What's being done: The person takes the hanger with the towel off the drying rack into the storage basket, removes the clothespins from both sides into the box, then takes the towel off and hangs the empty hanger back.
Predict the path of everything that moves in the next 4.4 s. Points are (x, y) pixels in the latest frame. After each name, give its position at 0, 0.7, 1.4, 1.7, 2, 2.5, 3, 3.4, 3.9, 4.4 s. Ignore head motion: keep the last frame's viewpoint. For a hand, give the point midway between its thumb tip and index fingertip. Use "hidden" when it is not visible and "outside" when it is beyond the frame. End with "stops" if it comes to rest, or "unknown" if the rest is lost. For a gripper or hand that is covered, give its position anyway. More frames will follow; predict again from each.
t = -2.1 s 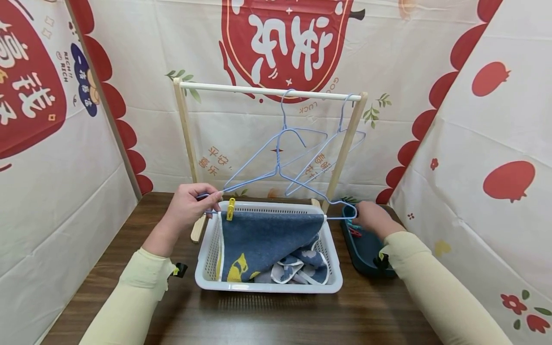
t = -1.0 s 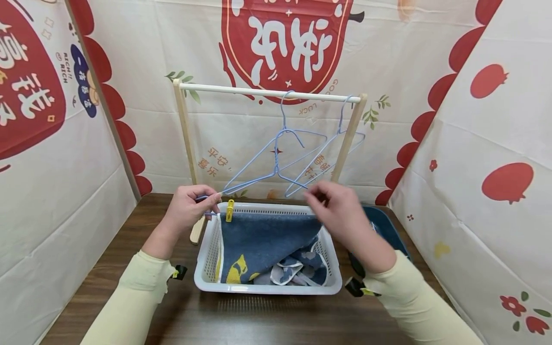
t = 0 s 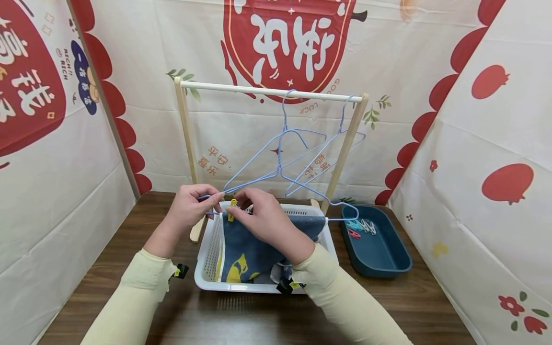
yellow clothespin: (232, 211) (233, 216) (233, 216) (233, 214) (232, 213) (230, 207) (235, 207) (249, 210) (284, 195) (353, 169)
right hand: (240, 206) (241, 207) (241, 205) (241, 205) (241, 203) (241, 200) (242, 200) (253, 203) (290, 195) (360, 167)

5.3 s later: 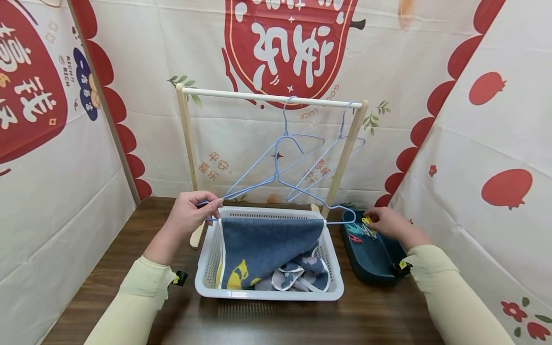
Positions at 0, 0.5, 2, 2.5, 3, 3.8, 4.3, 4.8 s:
yellow clothespin: (367, 222) (367, 234) (369, 245) stops
right hand: (374, 222) (379, 236) (371, 210) (360, 184) (296, 216) (282, 225) (282, 224) (283, 218)

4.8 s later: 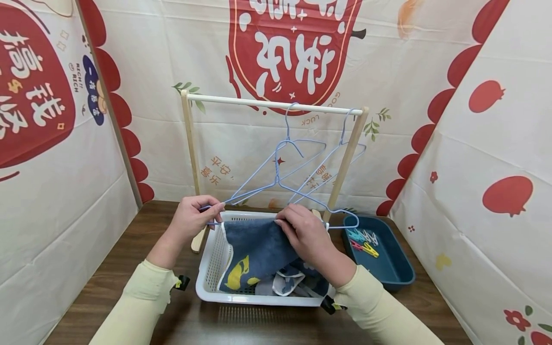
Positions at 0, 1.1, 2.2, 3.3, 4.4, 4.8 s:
blue towel with yellow print: (265, 249) (266, 238) (275, 225) (291, 213) (264, 242) (254, 263)
right hand: (284, 222) (288, 208) (301, 187) (331, 166) (274, 201) (254, 231)

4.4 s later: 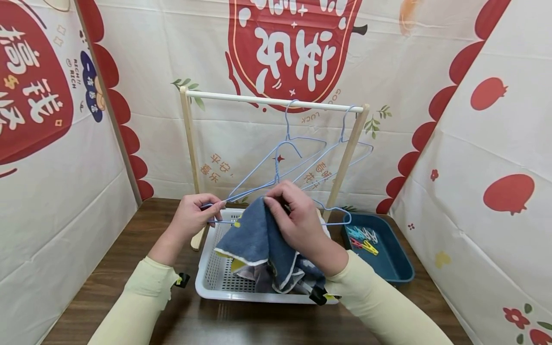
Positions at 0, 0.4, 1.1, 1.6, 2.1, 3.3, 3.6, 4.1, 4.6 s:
blue wire hanger: (277, 182) (276, 184) (277, 185) (276, 186) (275, 184) (271, 184) (273, 189) (251, 171) (204, 146)
blue towel with yellow print: (264, 241) (254, 261) (250, 271) (244, 270) (247, 264) stops
left hand: (232, 208) (231, 207) (232, 208) (231, 207) (230, 208) (227, 210) (226, 212) (203, 202) (161, 188)
right hand: (274, 199) (254, 229) (254, 268) (257, 274) (257, 263) (332, 236) stops

